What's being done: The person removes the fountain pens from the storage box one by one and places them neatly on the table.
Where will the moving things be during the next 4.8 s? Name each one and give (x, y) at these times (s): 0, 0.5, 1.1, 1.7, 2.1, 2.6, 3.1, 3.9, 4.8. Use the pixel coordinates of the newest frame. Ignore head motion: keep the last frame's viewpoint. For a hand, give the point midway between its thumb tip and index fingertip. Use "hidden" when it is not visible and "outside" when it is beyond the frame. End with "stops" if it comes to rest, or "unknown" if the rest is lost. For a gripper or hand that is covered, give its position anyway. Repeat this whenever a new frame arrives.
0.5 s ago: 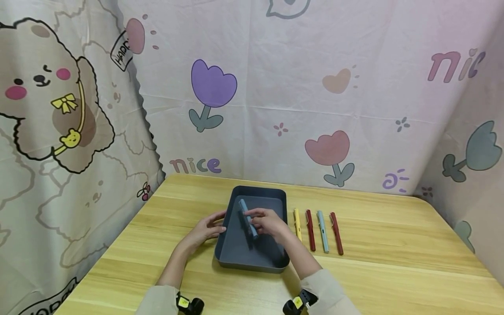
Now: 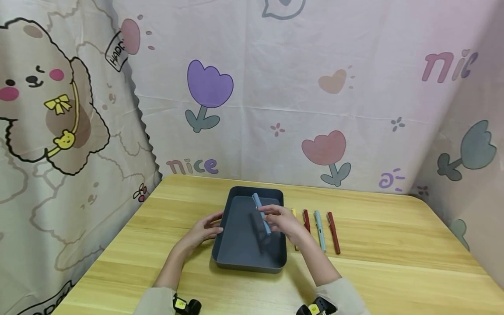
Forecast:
blue fountain pen: (261, 214) (282, 211) (310, 215) (339, 222) (351, 229) (352, 232) stops
right hand: (258, 215) (278, 212) (306, 217) (336, 224) (346, 229) (348, 232) stops

